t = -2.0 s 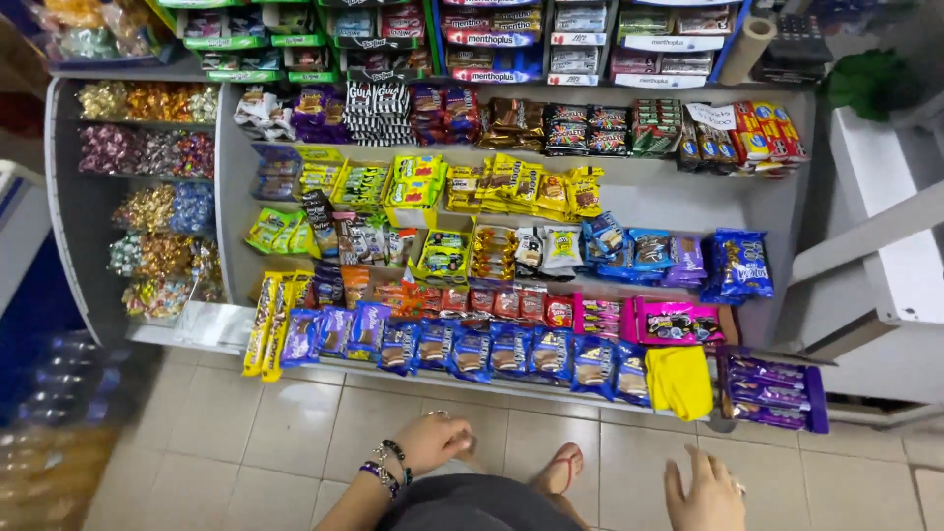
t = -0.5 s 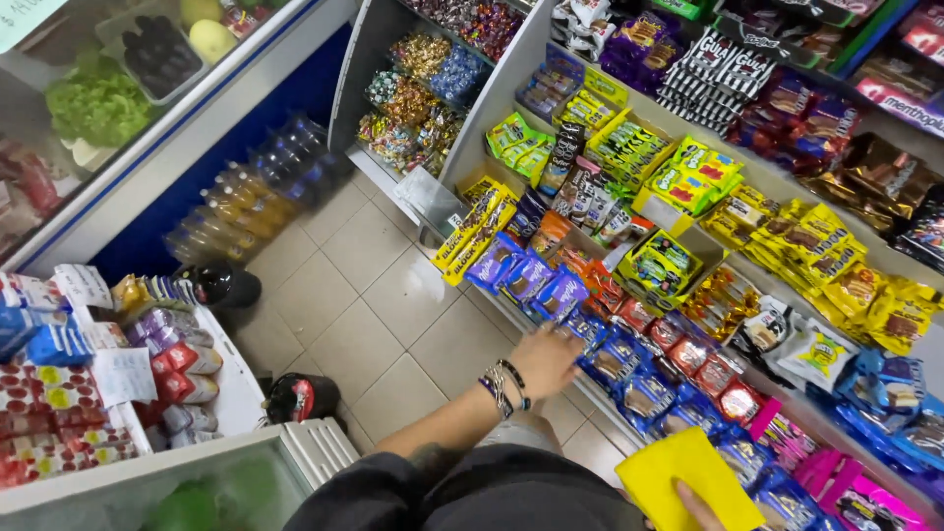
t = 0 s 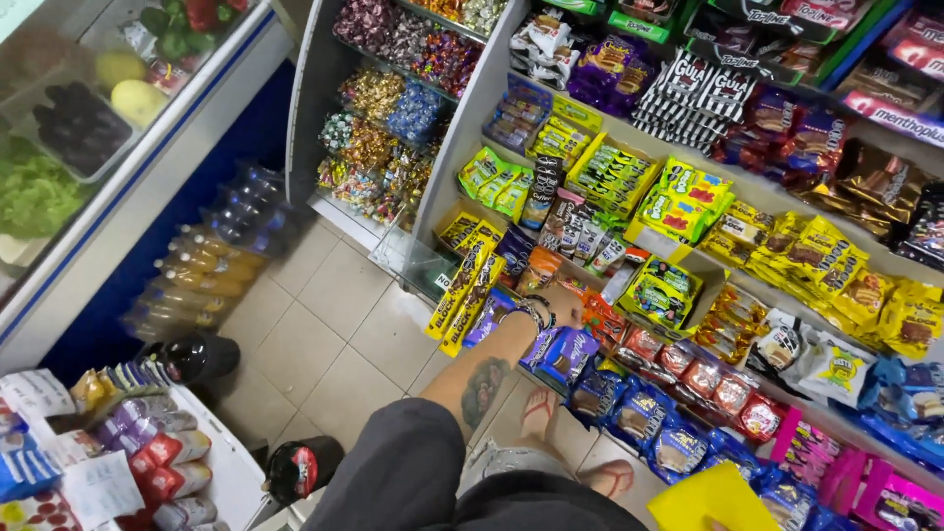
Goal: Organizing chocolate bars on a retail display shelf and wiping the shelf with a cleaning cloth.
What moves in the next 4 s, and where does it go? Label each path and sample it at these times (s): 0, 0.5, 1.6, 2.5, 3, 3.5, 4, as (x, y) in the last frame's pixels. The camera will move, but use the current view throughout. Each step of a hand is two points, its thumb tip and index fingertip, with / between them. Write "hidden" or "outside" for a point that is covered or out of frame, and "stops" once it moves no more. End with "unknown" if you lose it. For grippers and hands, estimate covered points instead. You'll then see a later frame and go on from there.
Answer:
yellow cleaning cloth: hidden (780, 516) outside outside (785, 529) outside (702, 528)
purple Milka packet: (569, 354) (569, 354) (851, 520) outside (778, 478) outside (679, 412)
left hand: (583, 330)/(575, 327) (583, 315)/(569, 317) outside/(788, 523) (786, 459)/(766, 477) (779, 446)/(799, 406) outside/(757, 500) (671, 366)/(720, 367)

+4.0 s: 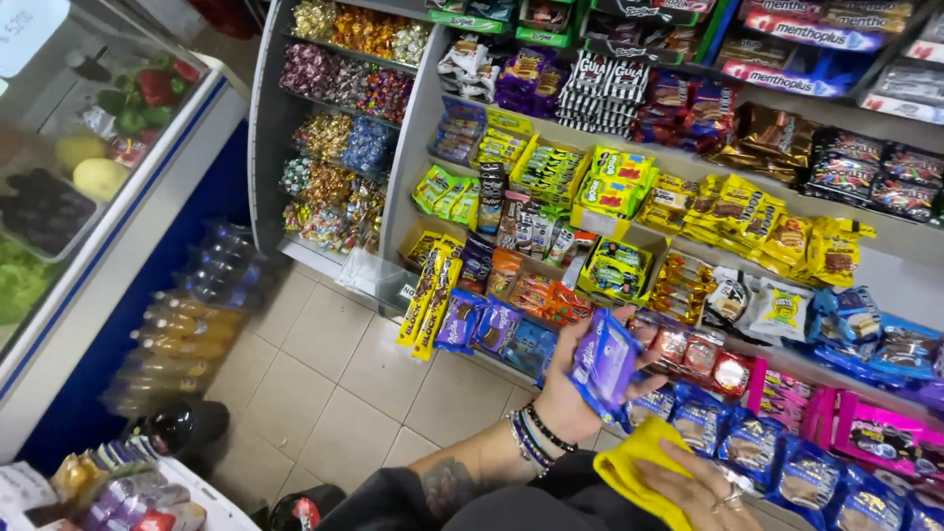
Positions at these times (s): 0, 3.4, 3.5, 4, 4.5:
yellow cleaning cloth: (649, 469) (717, 383) (744, 384) (717, 393) (759, 371)
purple Milka packet: (605, 361) (875, 265) stops
purple Milka packet: (497, 326) (570, 332) (613, 336) (732, 340) (701, 387)
left hand: (589, 320)/(631, 314) (591, 342)/(593, 311) (617, 367)/(615, 313) (684, 338)/(741, 318) (684, 354)/(723, 329)
right hand: outside/(637, 469) (725, 398)/(748, 353) (738, 399)/(758, 353) (674, 430)/(683, 386) (713, 413)/(732, 357)

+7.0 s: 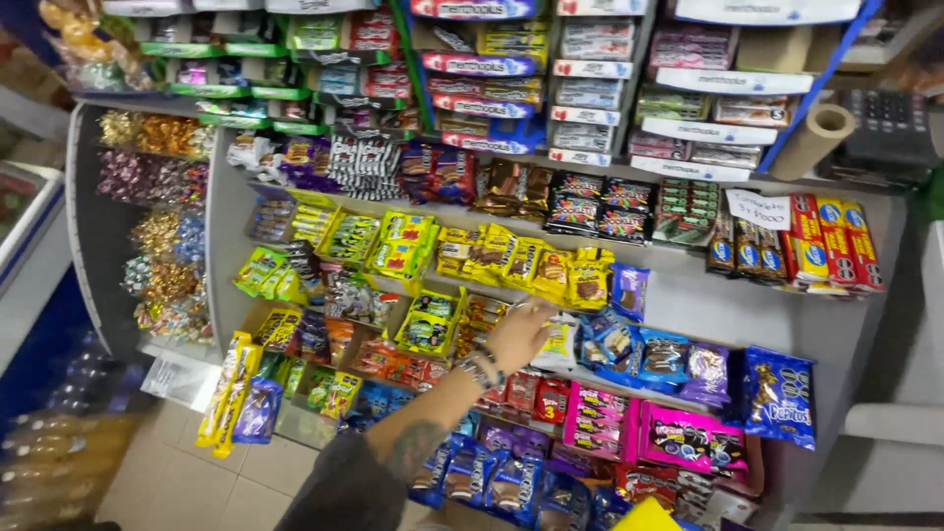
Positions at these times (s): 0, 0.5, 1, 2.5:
yellow cleaning cloth: hidden hidden (525, 470) outside
purple Milka packet: (258, 410) (270, 395) (282, 392) outside
left hand: (550, 330)/(553, 316) (277, 407)/(269, 395) (287, 416)/(254, 398) outside

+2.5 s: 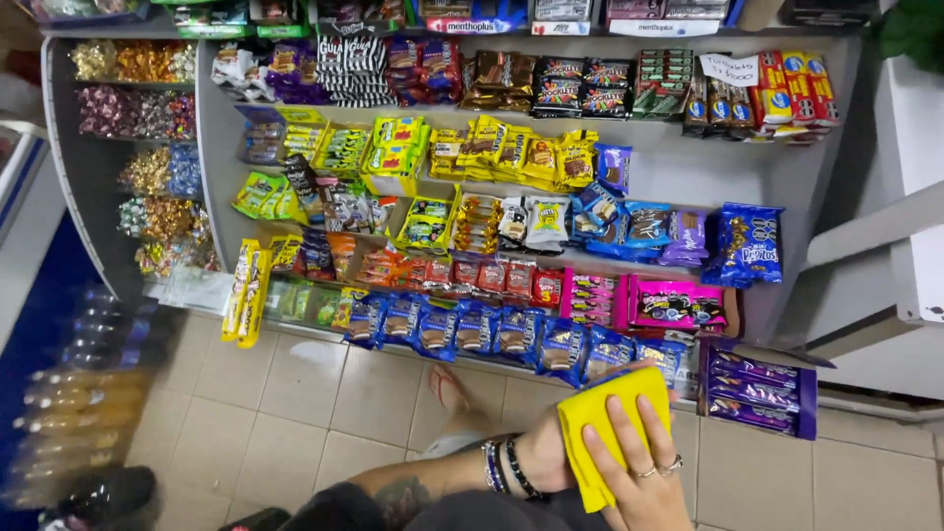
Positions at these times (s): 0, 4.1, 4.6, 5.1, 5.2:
yellow cleaning cloth: (615, 431) hidden hidden (502, 390) (460, 410)
purple Milka packet: (619, 373) (591, 173) stops
blue alfajor packet: (366, 320) (366, 320) (382, 322) (379, 376) (401, 369)
left hand: (610, 385)/(634, 378) (384, 329)/(373, 333) (396, 326)/(375, 317) (376, 357)/(430, 310) (392, 366)/(460, 352)

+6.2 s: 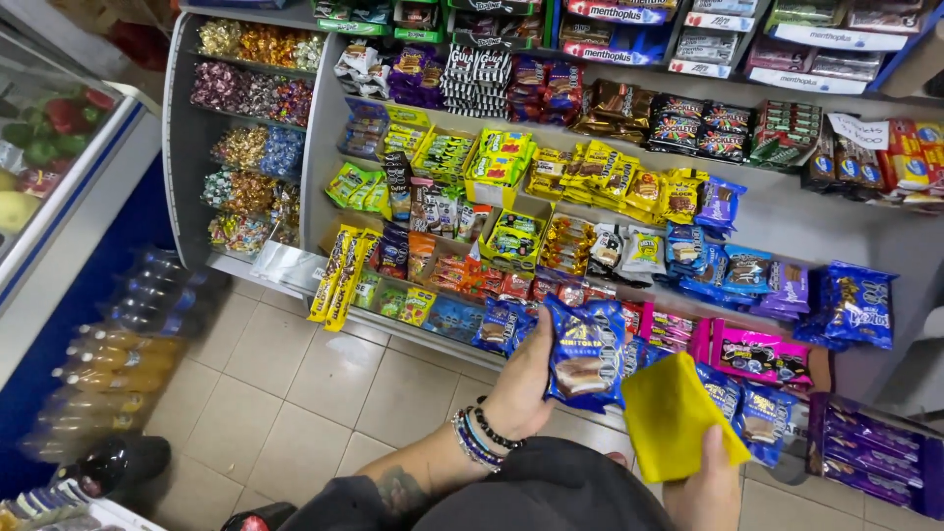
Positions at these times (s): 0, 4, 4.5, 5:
yellow cleaning cloth: (679, 417) hidden hidden (874, 422)
blue alfajor packet: (584, 354) (760, 217) stops
blue alfajor packet: (499, 326) (511, 319) (495, 305) (752, 324)
left hand: (580, 361)/(562, 316) (512, 331)/(481, 326) (500, 325)/(478, 313) (732, 343)/(764, 340)

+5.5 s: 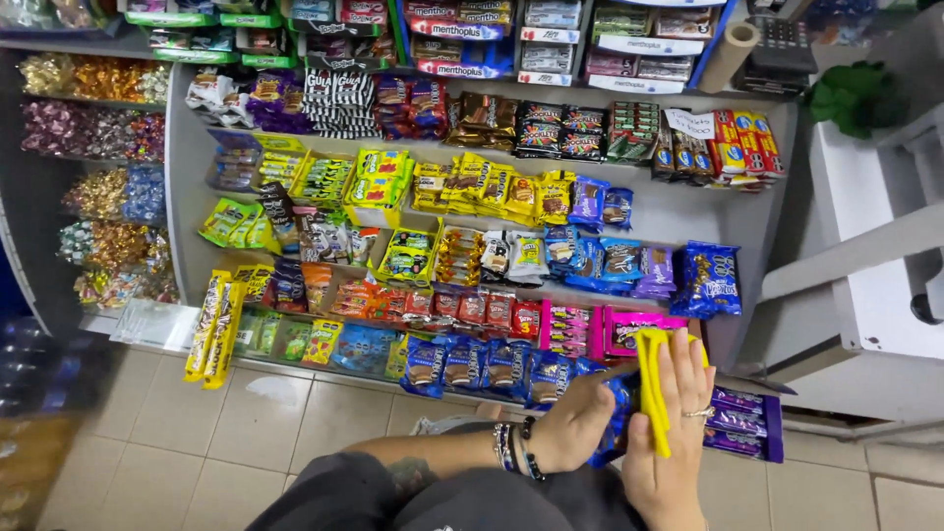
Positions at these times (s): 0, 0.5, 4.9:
yellow cleaning cloth: (664, 383) (626, 436) hidden
blue alfajor packet: (617, 413) (634, 364) (654, 263)
blue alfajor packet: (425, 364) (425, 364) (607, 446)
left hand: (610, 389)/(653, 355) (588, 330)/(651, 373) (593, 400)/(610, 379)
right hand: (644, 412)/(663, 346) (584, 468)/(589, 417) unknown

